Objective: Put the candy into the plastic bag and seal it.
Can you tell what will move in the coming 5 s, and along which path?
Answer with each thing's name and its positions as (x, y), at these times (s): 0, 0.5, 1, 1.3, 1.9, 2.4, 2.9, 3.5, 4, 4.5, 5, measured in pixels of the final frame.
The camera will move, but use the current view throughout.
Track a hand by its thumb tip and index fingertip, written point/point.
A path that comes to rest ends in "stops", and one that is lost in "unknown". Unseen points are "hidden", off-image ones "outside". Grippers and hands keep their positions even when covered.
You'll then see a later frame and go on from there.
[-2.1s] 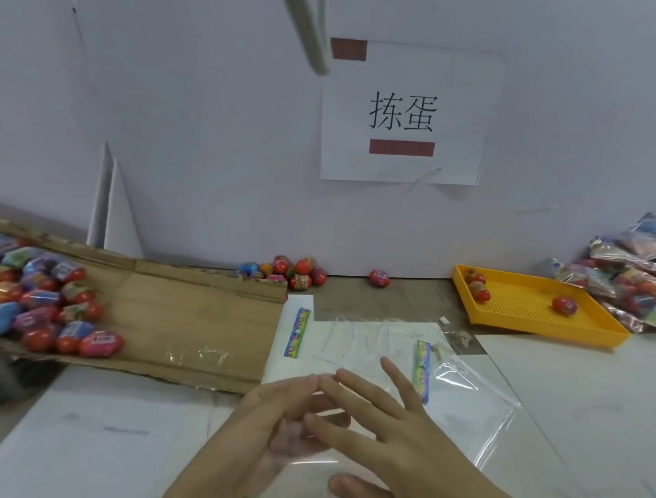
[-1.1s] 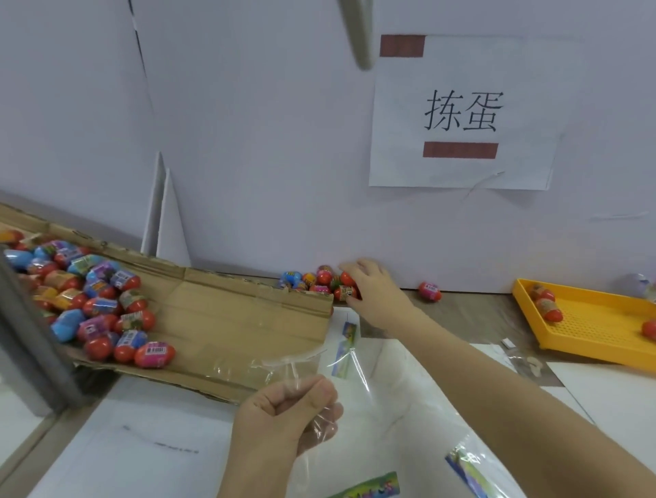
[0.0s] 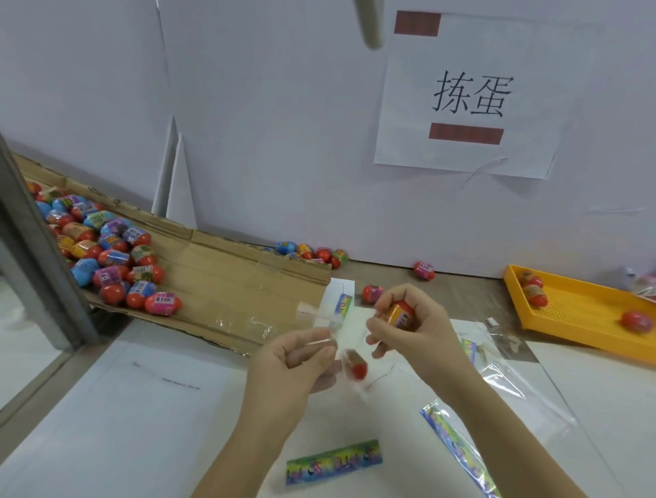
clear plastic bag with colorful header: (328, 395) (325, 402) (327, 397) (333, 405) (339, 358) (341, 364) (332, 365) (324, 376) (324, 379) (326, 378) (329, 365)
red candy egg with orange wrapper: (400, 315) (350, 358) (367, 361) (377, 364) (409, 321) (380, 314) (357, 303) (357, 306) (346, 319) (349, 328) (359, 304)
left hand: (329, 353)/(327, 335) (325, 355)/(328, 329) (305, 330)/(321, 288) (347, 342)/(351, 343) (338, 327)/(303, 299) (323, 337)/(330, 323) (348, 357)/(346, 330) (352, 358)/(343, 310) (355, 358)/(330, 294) (354, 357)/(320, 287) (371, 360)/(356, 316)
right hand: (368, 320)/(377, 312) (310, 366)/(318, 350) (350, 328)/(333, 344) (343, 333)/(339, 349) (369, 307)/(377, 328) (368, 331)/(371, 283) (348, 311)/(355, 269) (346, 318)/(362, 284) (340, 328)/(355, 295) (339, 332)/(354, 317) (353, 316)/(365, 297)

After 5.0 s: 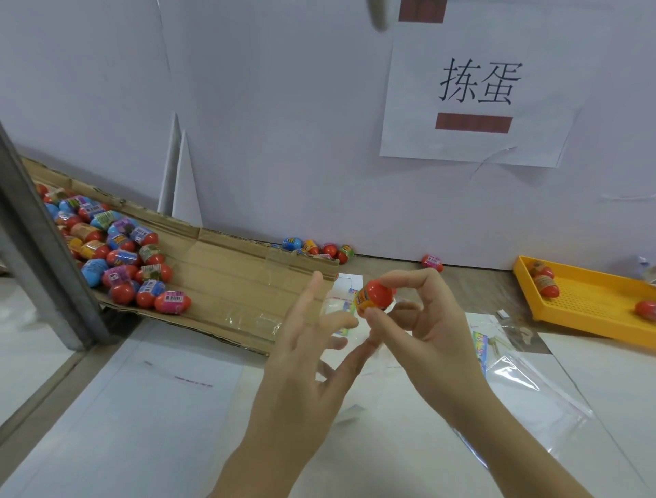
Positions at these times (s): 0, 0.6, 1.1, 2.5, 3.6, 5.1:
clear plastic bag with colorful header: (343, 359) (340, 361) (349, 346) (356, 363) (366, 370) (345, 327)
red candy egg with orange wrapper: (373, 298) (357, 338) (322, 332) (336, 366) (355, 388) (342, 355)
red candy egg with tan wrapper: hidden hidden hidden (368, 322) (370, 311) (318, 340)
left hand: (385, 354)/(370, 310) (373, 353)/(357, 355) (357, 341)/(285, 254) (390, 371)/(355, 299) (357, 344)/(373, 320) (345, 336)/(347, 314)
right hand: (365, 310)/(378, 290) (360, 333)/(354, 343) (338, 337)/(340, 331) (367, 321)/(360, 305) (380, 301)/(371, 292) (347, 327)/(348, 316)

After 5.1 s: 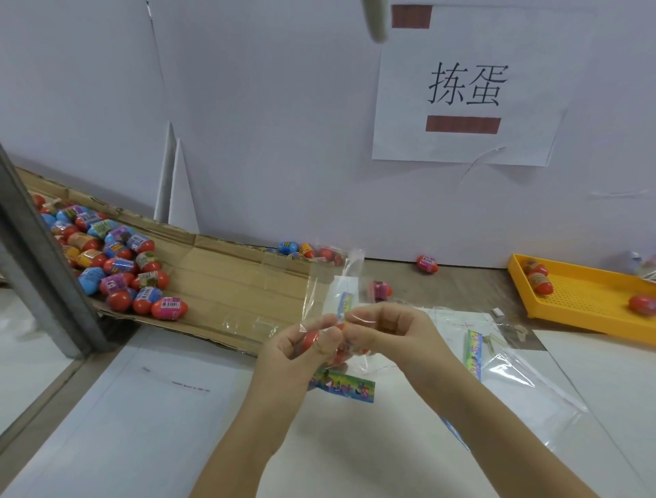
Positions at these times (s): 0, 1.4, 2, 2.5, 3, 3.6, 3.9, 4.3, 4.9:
clear plastic bag with colorful header: (338, 329) (331, 329) (332, 343) (302, 323) (289, 324) (314, 332) (325, 337) (329, 343) (336, 337)
red candy egg with orange wrapper: (336, 356) (341, 343) (346, 364) (322, 346) (311, 334) (333, 349) (340, 350) (342, 356) (343, 361)
red candy egg with tan wrapper: (313, 342) (308, 347) (302, 354) (297, 359) (288, 355) hidden hidden hidden (326, 370)
red candy egg with pink wrapper: (381, 291) (369, 267) (319, 333) (285, 323) (269, 323) (299, 324) (311, 330) (313, 331) (318, 331)
red candy egg with green wrapper: (339, 253) (339, 253) (339, 253) (339, 253) (343, 260) (326, 262) (343, 254) (335, 290) (347, 285)
left hand: (338, 337)/(341, 316) (362, 370)/(331, 300) (347, 340)/(343, 330) (305, 318)/(315, 317) (296, 318)/(290, 305) (326, 331)/(319, 307) (334, 338)/(324, 305) (337, 339)/(327, 300) (321, 328)/(339, 292)
right hand: (340, 328)/(341, 318) (366, 275)/(356, 251) (330, 298)/(326, 321) (355, 257)/(343, 229) (345, 261)/(346, 248) (326, 271)/(322, 258) (338, 261)/(338, 250) (329, 285)/(329, 278) (349, 272)/(342, 276)

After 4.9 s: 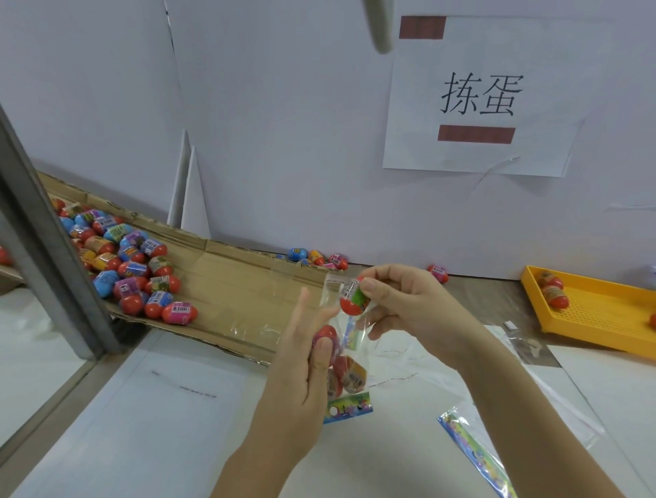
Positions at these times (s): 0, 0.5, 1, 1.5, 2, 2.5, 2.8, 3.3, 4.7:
clear plastic bag with colorful header: (343, 349) (341, 357) (341, 355) (330, 357) (320, 349) (320, 329) (303, 339) (318, 352) (335, 371)
red candy egg with orange wrapper: (350, 374) (345, 375) (345, 372) (334, 383) (340, 367) (342, 353) (326, 360) (341, 371) (342, 402)
red candy egg with tan wrapper: (332, 382) (327, 385) (322, 388) (318, 391) (317, 378) (317, 366) (301, 376) (307, 381) (318, 405)
red candy egg with pink wrapper: (325, 341) (318, 344) (316, 341) (315, 338) (313, 335) (305, 326) (286, 335) (304, 350) hidden
red candy egg with green wrapper: (356, 298) (345, 297) (338, 303) (337, 346) (336, 336) (334, 327) (320, 333) (333, 343) (337, 372)
left hand: (329, 339)/(347, 303) (328, 339)/(338, 305) (328, 346)/(340, 324) (314, 333)/(338, 320) (348, 346)/(306, 289) (331, 343)/(330, 328) (321, 342)/(315, 332) (309, 324)/(324, 308) (316, 331)/(307, 288)
right hand: (357, 283)/(351, 286) (356, 281)/(342, 283) (342, 296)/(341, 290) (316, 327)/(331, 285) (324, 316)/(316, 304) (328, 315)/(333, 309) (341, 280)/(331, 274) (336, 312)/(336, 310) (422, 296)/(419, 298)

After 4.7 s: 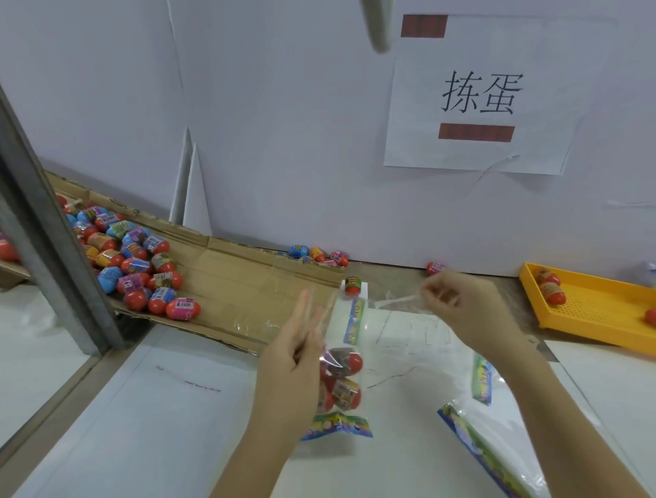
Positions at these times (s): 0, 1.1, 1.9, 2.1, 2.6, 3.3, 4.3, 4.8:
clear plastic bag with colorful header: (338, 365) (338, 365) (338, 366) (332, 362) (322, 356) (322, 356) (325, 347) (323, 337)
red candy egg with orange wrapper: (345, 394) (338, 396) (339, 395) (335, 389) (331, 381) (329, 382) (347, 366) (346, 361)
red candy egg with tan wrapper: (322, 397) hidden hidden hidden (310, 388) (310, 389) (315, 379) (309, 367)
red candy egg with pink wrapper: hidden hidden hidden hidden hidden hidden (310, 350) (304, 330)
red candy egg with green wrapper: (343, 362) (343, 367) (345, 365) (337, 360) (328, 353) (328, 353) (337, 337) (340, 330)
thin adhesive backing strip: (398, 301) hidden (376, 310) (409, 295) (424, 304) hidden hidden hidden
left hand: (319, 326)/(311, 283) (329, 331)/(323, 292) (327, 335)/(325, 297) (317, 327)/(314, 288) (304, 322)/(301, 290) (306, 323)/(305, 289) (311, 316)/(308, 289) (290, 311)/(303, 297)
right hand: (423, 292)/(420, 294) (371, 316)/(352, 285) (380, 293)/(381, 299) (405, 281)/(403, 286) (449, 305)/(436, 298) (416, 329)/(420, 285) (333, 318)/(332, 322) (346, 308)/(342, 320)

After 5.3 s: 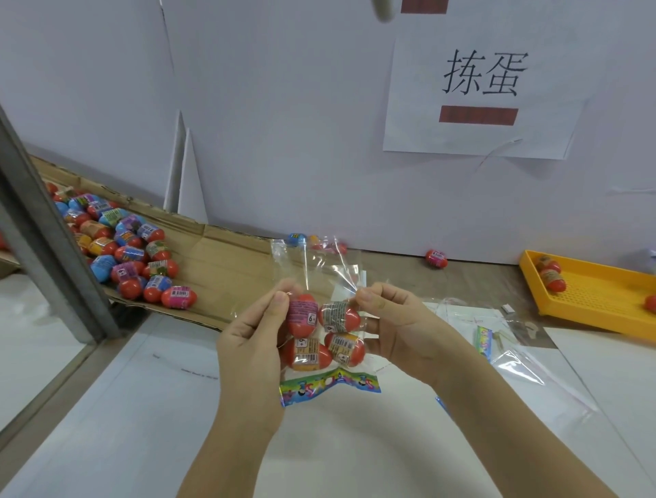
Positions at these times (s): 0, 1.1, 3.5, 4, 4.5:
clear plastic bag with colorful header: (322, 327) (329, 336) hidden outside hidden
clear plastic bag with colorful header: (528, 398) (528, 398) (528, 398) (528, 398) (475, 392)
right hand: (352, 300)/(359, 310) (364, 302)/(364, 291) unknown

